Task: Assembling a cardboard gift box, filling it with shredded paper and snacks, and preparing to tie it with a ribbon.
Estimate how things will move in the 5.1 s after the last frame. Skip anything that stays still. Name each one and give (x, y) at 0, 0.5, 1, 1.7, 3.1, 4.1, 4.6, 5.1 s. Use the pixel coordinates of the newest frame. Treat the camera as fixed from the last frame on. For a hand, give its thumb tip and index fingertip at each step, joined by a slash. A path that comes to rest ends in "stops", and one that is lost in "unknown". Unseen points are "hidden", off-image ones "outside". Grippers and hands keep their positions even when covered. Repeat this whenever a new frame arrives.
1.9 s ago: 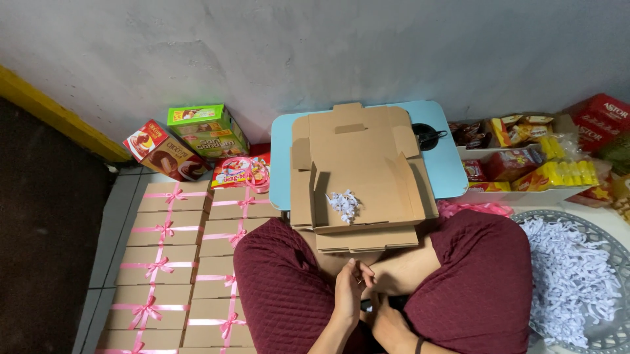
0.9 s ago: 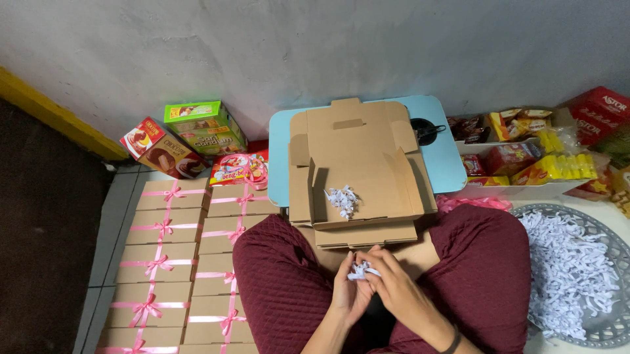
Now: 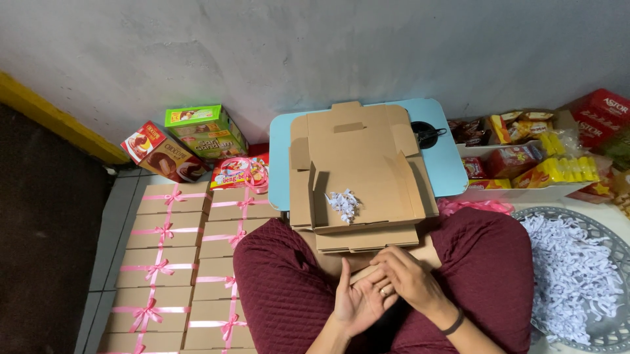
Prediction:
small wad of white shredded paper: (376, 244) (384, 223) (350, 206) hidden hidden hidden hidden hidden
handful of white shredded paper: hidden hidden hidden hidden (614, 265) (391, 286) (392, 292) (378, 295)
left hand: (345, 258)/(396, 267) (354, 266)/(399, 264) (367, 274)/(410, 273) (366, 273)/(405, 271) (368, 271)/(402, 266) (373, 300)/(379, 302) (368, 298)/(385, 272) (367, 273)/(388, 257)
right hand: (385, 266)/(375, 262) (385, 204)/(380, 212) (356, 206)/(344, 198) (535, 258)/(563, 239) (621, 268)/(618, 252) (408, 272)/(394, 266) (394, 299)/(379, 290) (360, 309)/(347, 276)

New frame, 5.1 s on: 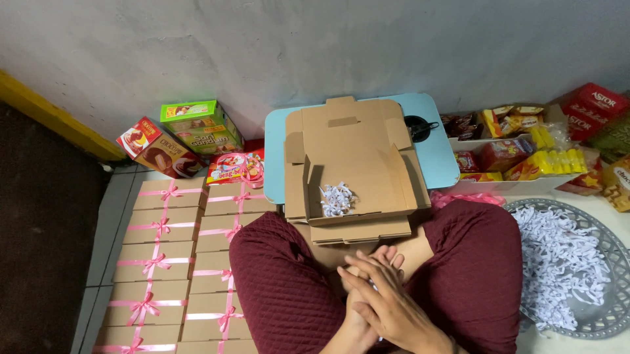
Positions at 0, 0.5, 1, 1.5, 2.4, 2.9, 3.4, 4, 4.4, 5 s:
handful of white shredded paper: (374, 286) (357, 234) (343, 192) (350, 200) hidden hidden hidden hidden hidden hidden
small wad of white shredded paper: hidden hidden (379, 320) (379, 320) (368, 314) (389, 282) (421, 253) (355, 280) (358, 269) (376, 238)
left hand: (363, 265)/(385, 249) (334, 258)/(397, 256) (355, 259)/(397, 255) (356, 257)/(399, 256) (347, 255)/(369, 255) (390, 294)/(388, 280) (392, 325)/(387, 301) (347, 259)/(374, 248) (345, 257)/(367, 241) (347, 253)/(379, 244)
right hand: (357, 300)/(344, 268) (368, 272)/(363, 270) (346, 182)/(340, 179) (354, 198)/(350, 199) (385, 327)/(381, 302) (392, 281)/(387, 276) (422, 256)/(415, 245) (356, 308)/(341, 282) (364, 304)/(348, 281) (382, 239)/(375, 229)

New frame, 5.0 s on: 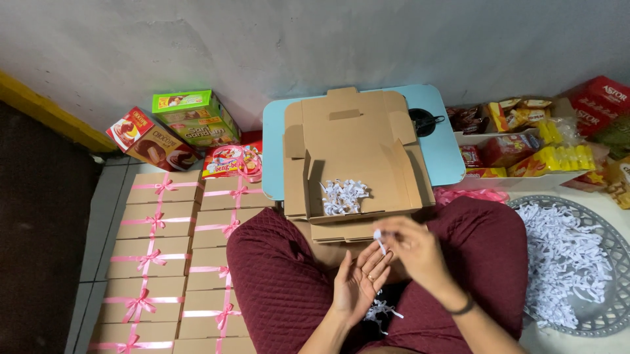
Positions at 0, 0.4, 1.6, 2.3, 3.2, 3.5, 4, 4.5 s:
small wad of white shredded paper: (379, 238) (360, 195) hidden hidden hidden hidden hidden hidden
small wad of white shredded paper: (379, 312) (379, 312) (379, 312) (378, 289) (423, 259) (424, 254) (424, 244) (372, 184)
left hand: (347, 251)/(380, 242) (357, 254)/(387, 247) (345, 255)/(359, 250) (369, 264)/(381, 269) (392, 305)/(381, 298) (391, 286)/(386, 276) (388, 280)/(388, 277) (390, 280)/(389, 279)
right hand: (384, 237)/(376, 227) (356, 199)/(354, 185) (399, 240)/(395, 240) (384, 292)/(376, 282) (425, 260)/(415, 248) (432, 246)/(414, 240) (426, 223)/(412, 219) (373, 168)/(367, 175)

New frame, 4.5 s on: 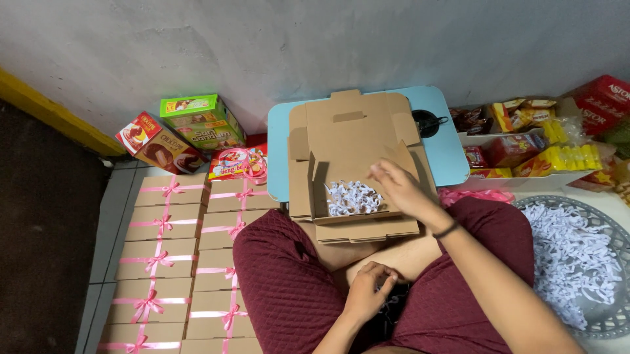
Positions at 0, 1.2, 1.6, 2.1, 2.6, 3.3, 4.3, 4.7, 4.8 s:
tuft of white paper strips: hidden hidden (379, 288) (388, 272) (395, 260) (413, 245) (418, 265) (371, 278) (368, 274)
left hand: (394, 279)/(393, 278) (364, 262)/(370, 253) (374, 264)/(383, 267) (382, 267)/(388, 268) (372, 259)/(379, 262) (361, 260)/(367, 263) (388, 302)/(370, 284) (361, 258)/(375, 263) (360, 258)/(372, 261)
right hand: (376, 168)/(370, 175) (385, 312)/(380, 296) (388, 294)/(379, 274) (397, 275)/(388, 265) (415, 260)/(410, 250) (435, 247)/(429, 237) (429, 265)/(422, 256) (373, 291)/(367, 276) (370, 292)/(363, 275)

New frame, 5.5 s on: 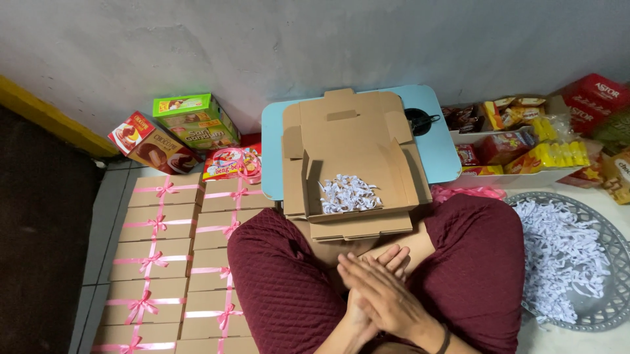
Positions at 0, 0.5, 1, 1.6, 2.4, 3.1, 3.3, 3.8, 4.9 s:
tuft of white paper strips: (372, 269) (377, 267) (370, 190) hidden hidden hidden hidden hidden hidden
tuft of white paper strips: hidden hidden (382, 312) (382, 312) (361, 293) (376, 264) (365, 273) (352, 274) hidden
left hand: (351, 260)/(396, 244) (344, 260)/(412, 255) (369, 261)/(413, 264) (361, 254)/(392, 260) (336, 252)/(360, 254) (342, 251)/(364, 246) (344, 250)/(371, 241) (346, 250)/(358, 255) (348, 257)/(376, 238)
right hand: (356, 297)/(341, 267) (371, 260)/(379, 264) (368, 185)/(364, 175) (398, 191)/(385, 185) (371, 314)/(355, 293) (372, 270)/(368, 259) (367, 281)/(358, 269) (357, 295)/(346, 274) (350, 277)/(339, 263)

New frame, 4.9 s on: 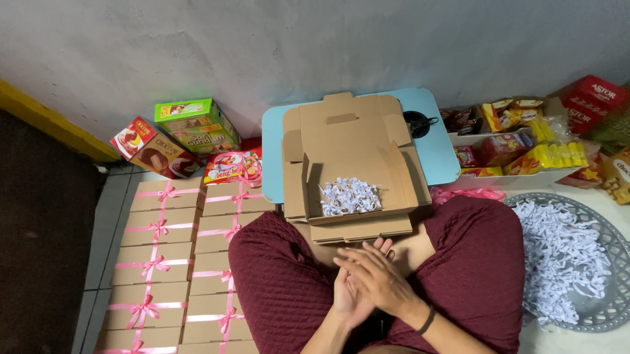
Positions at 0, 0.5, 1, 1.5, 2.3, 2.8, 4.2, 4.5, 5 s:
left hand: (347, 257)/(376, 239) (365, 270)/(399, 249) (370, 260)/(387, 247) (341, 209)/(344, 192) (347, 201)/(341, 173) (336, 190)/(339, 170) (246, 186)/(246, 177) stops
right hand: (350, 277)/(339, 263) (387, 180)/(380, 179) (388, 189)/(387, 192) (376, 201)/(369, 187) (378, 195)/(377, 174) (384, 179)/(375, 177) (482, 161)/(483, 161) (467, 160)/(467, 162) (468, 138)/(471, 129)

